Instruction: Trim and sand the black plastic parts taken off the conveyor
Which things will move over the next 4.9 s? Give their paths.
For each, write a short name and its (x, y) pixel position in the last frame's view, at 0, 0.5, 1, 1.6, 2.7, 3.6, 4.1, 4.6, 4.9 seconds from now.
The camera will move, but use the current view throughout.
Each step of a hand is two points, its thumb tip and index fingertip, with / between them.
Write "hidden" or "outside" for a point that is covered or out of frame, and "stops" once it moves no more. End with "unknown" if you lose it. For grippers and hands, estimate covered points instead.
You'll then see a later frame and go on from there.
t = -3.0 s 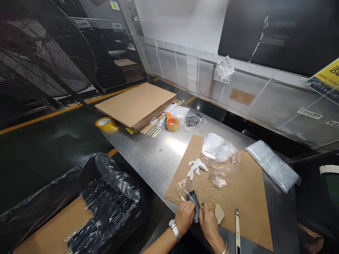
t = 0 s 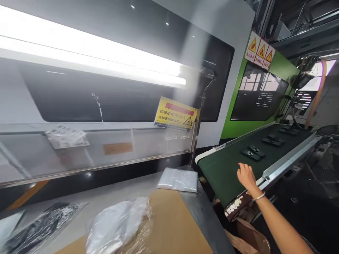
black plastic shell: (251, 155) (238, 156) outside outside outside outside outside hidden outside
right hand: (240, 166)/(238, 166) (235, 158)/(241, 158) outside outside outside outside outside outside outside

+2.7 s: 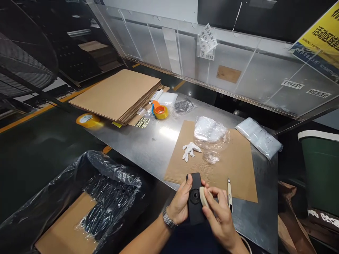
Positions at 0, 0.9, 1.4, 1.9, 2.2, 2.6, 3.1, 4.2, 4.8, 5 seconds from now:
black plastic shell: (195, 198) (193, 200) (194, 194) (191, 197) (196, 193) (202, 199) (202, 204) (203, 203) (206, 200) (206, 201)
beige wedge-shaped sanding pad: (204, 198) (195, 202) (201, 211) (210, 182) (214, 178) stops
left hand: (192, 175)/(203, 183) (188, 178)/(200, 183) (194, 178)/(200, 186) (187, 184)/(197, 181) (199, 200)/(198, 183) (208, 212)/(200, 180) (207, 219)/(202, 188) (207, 220)/(204, 189) (203, 193)/(210, 194) (201, 191)/(213, 196)
right hand: (206, 208)/(204, 189) (195, 213)/(188, 196) (202, 222)/(197, 208) (210, 185)/(210, 177) (213, 183)/(211, 172) (211, 198)/(210, 185) (210, 203)/(211, 196) (210, 202)/(205, 191) (213, 197)/(215, 192) (220, 186)/(216, 182)

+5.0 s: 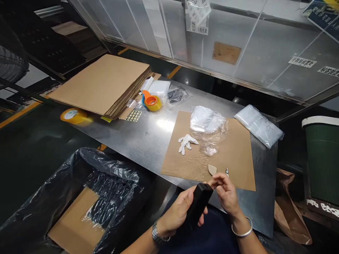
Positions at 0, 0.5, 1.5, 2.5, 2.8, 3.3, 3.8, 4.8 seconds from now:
black plastic shell: (198, 205) (200, 207) (200, 204) (187, 188) (183, 180) (177, 178) (175, 177) (171, 178)
cream utility knife: (227, 174) (225, 177) (219, 216) (219, 194) (208, 213) (192, 224) (188, 225) (187, 226)
left hand: (193, 191)/(208, 193) (193, 218)/(211, 197) (199, 210)/(212, 207) (183, 170)/(198, 180) (177, 165)/(192, 164) (166, 165)/(184, 168) (163, 165)/(182, 168) (159, 169)/(178, 169)
right hand: (216, 182)/(212, 177) (225, 178)/(225, 180) (207, 212)/(204, 207) (210, 196)/(209, 184) (206, 200)/(200, 202) (185, 210)/(187, 229) (183, 210)/(184, 229) (181, 210)/(183, 229)

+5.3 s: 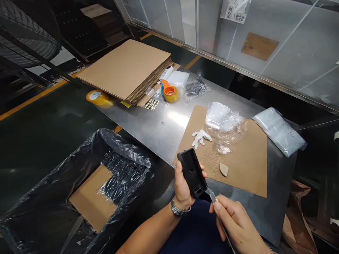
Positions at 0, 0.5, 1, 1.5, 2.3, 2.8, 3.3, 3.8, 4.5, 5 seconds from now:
black plastic shell: (192, 173) (190, 173) (189, 173) (186, 172) (174, 177) (172, 181) (175, 176) (187, 174) (192, 177) (191, 177)
cream utility knife: (221, 219) (214, 224) (211, 222) (207, 222) (197, 208) (196, 211) (196, 206) (220, 194) (210, 209) (210, 209)
left hand: (180, 160)/(198, 163) (178, 162)/(196, 161) (177, 162)/(197, 164) (172, 165)/(193, 165) (155, 179)/(169, 157) (152, 182)/(165, 159) (157, 174)/(175, 158) (181, 160)/(195, 163) (185, 159)/(202, 168) (182, 159)/(201, 167)
right hand: (211, 203)/(209, 218) (205, 209)/(204, 226) (202, 207)/(203, 225) (199, 205)/(198, 224) (201, 211)/(200, 205) (200, 213)/(198, 207) (205, 214)/(201, 202) (216, 196)/(222, 208) (213, 212)/(211, 200) (213, 213)/(211, 201)

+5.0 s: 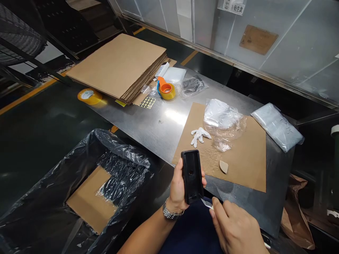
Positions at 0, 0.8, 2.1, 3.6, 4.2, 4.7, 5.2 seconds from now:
black plastic shell: (192, 176) (192, 179) (195, 177) (192, 173) (190, 179) (191, 191) (195, 196)
cream utility knife: (212, 208) (212, 210) (213, 203) (212, 185) (212, 158) stops
left hand: (182, 158)/(202, 166) (182, 161)/(201, 169) (188, 159)/(204, 173) (186, 159)/(201, 169) (191, 162)/(203, 170) (201, 165)/(208, 167) (200, 168)/(209, 178)
right hand: (215, 212)/(213, 200) (215, 213)/(214, 202) (214, 204)/(219, 214) (201, 185)/(204, 182) (213, 157)/(212, 153) (182, 198)/(188, 181) (195, 182)/(192, 185)

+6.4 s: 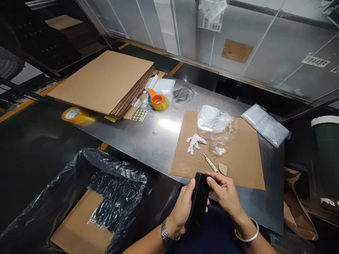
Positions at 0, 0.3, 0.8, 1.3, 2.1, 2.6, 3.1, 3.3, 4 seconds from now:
black plastic shell: (198, 200) (197, 199) (196, 202) (196, 197) (191, 169) (197, 160) (198, 155) (197, 162) (197, 162)
small clear plastic bag: hidden hidden hidden hidden hidden (217, 124) (217, 127) (209, 137) (198, 155)
left hand: (195, 178)/(210, 194) (191, 177)/(208, 191) (195, 177)/(208, 204) (194, 173)/(206, 198) (187, 157)/(195, 163) (199, 154)/(199, 153) (200, 150)/(198, 145) (201, 140)/(203, 138) (190, 150)/(193, 151)
right hand: (207, 179)/(203, 175) (210, 179)/(205, 173) (207, 175)/(203, 172) (206, 165)/(201, 169) (199, 170)/(197, 163) (214, 125)/(215, 126) (213, 131)/(211, 132) (203, 143)/(200, 144) (207, 150)/(208, 156)

